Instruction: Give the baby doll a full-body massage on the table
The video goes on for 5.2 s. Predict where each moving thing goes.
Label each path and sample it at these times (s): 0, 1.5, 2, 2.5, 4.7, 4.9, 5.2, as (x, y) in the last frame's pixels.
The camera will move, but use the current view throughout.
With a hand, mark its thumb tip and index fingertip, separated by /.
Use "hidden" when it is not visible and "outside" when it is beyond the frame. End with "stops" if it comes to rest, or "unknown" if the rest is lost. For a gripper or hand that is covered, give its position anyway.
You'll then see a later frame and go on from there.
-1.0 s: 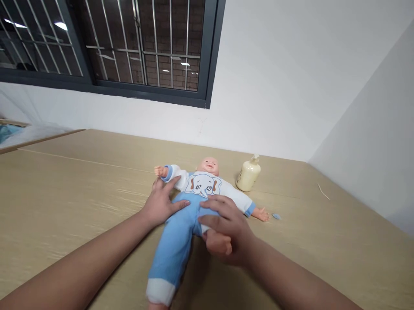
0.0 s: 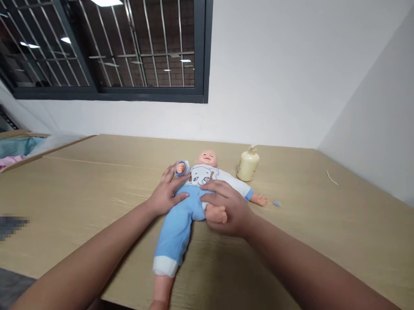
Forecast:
baby doll in blue and white outfit: (195, 191) (197, 190) (199, 193) (197, 193) (180, 198) (187, 194) (191, 198)
left hand: (188, 195)/(190, 177) (185, 192)/(186, 177) (186, 189)/(166, 168) (185, 189)/(173, 175) unknown
right hand: (210, 214)/(200, 204) (210, 207)/(201, 196) (169, 295)/(182, 290) outside/(178, 290) (196, 209)/(204, 176) (198, 207)/(209, 177) (198, 209)/(209, 182)

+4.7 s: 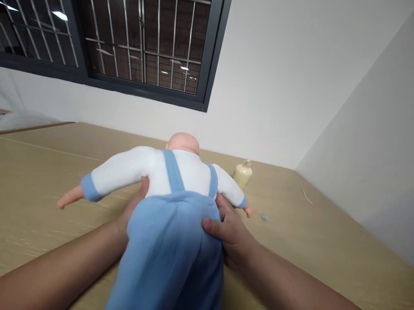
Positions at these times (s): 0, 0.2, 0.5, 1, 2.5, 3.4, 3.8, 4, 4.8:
baby doll in blue and white outfit: (181, 207) (186, 202) (187, 207) (189, 208) (192, 208) (193, 213) stops
right hand: (203, 221)/(205, 185) (202, 218)/(208, 186) (197, 220)/(206, 191) (197, 219)/(205, 196) (197, 197)/(199, 204) (199, 198)/(195, 192) (199, 197)/(196, 189) (198, 196)/(196, 187) (198, 197)/(199, 181)

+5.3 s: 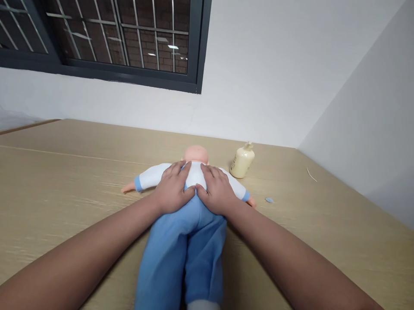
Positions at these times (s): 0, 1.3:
left hand: (194, 187)/(191, 165) (189, 178)/(179, 192)
right hand: (197, 187)/(201, 167) (195, 187)/(211, 169)

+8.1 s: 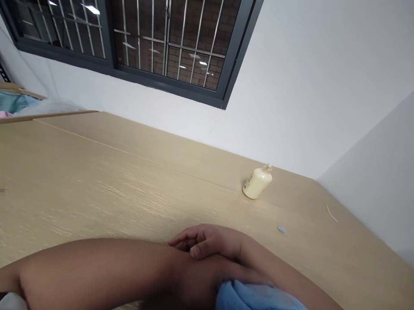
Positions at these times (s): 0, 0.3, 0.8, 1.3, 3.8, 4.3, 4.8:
baby doll in blue and white outfit: (256, 297) (256, 298) (258, 296) (257, 295) (208, 204) (207, 202) (203, 199)
left hand: outside/(271, 282) outside/(274, 285) outside/(273, 282) outside/(275, 283) (209, 185)/(212, 186) (203, 180)/(190, 195) (195, 179)/(187, 194)

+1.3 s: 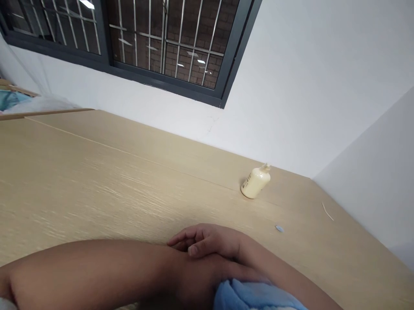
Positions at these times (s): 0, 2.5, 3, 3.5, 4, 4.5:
baby doll in blue and white outfit: (256, 296) (207, 204) (205, 202) (202, 198) stops
left hand: outside/(274, 283) (207, 185)/(210, 185) (201, 179)/(188, 195) (193, 179)/(185, 194) (192, 179)/(182, 194) (190, 180)/(181, 194)

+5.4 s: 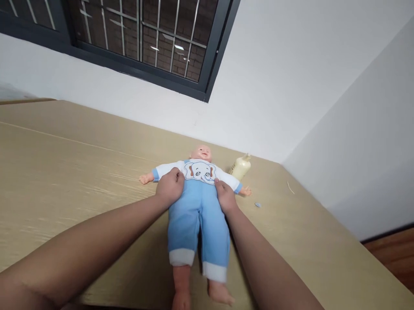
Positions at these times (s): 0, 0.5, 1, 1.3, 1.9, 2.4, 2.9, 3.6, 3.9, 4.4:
right hand: (216, 178)/(215, 191) (216, 178)/(218, 191) (216, 178)/(220, 191) (217, 179)/(220, 192) (217, 177)/(219, 189) (216, 177)/(218, 187) (216, 177)/(218, 188) (217, 180)/(221, 188) (216, 180)/(221, 191) (219, 182)/(215, 179)

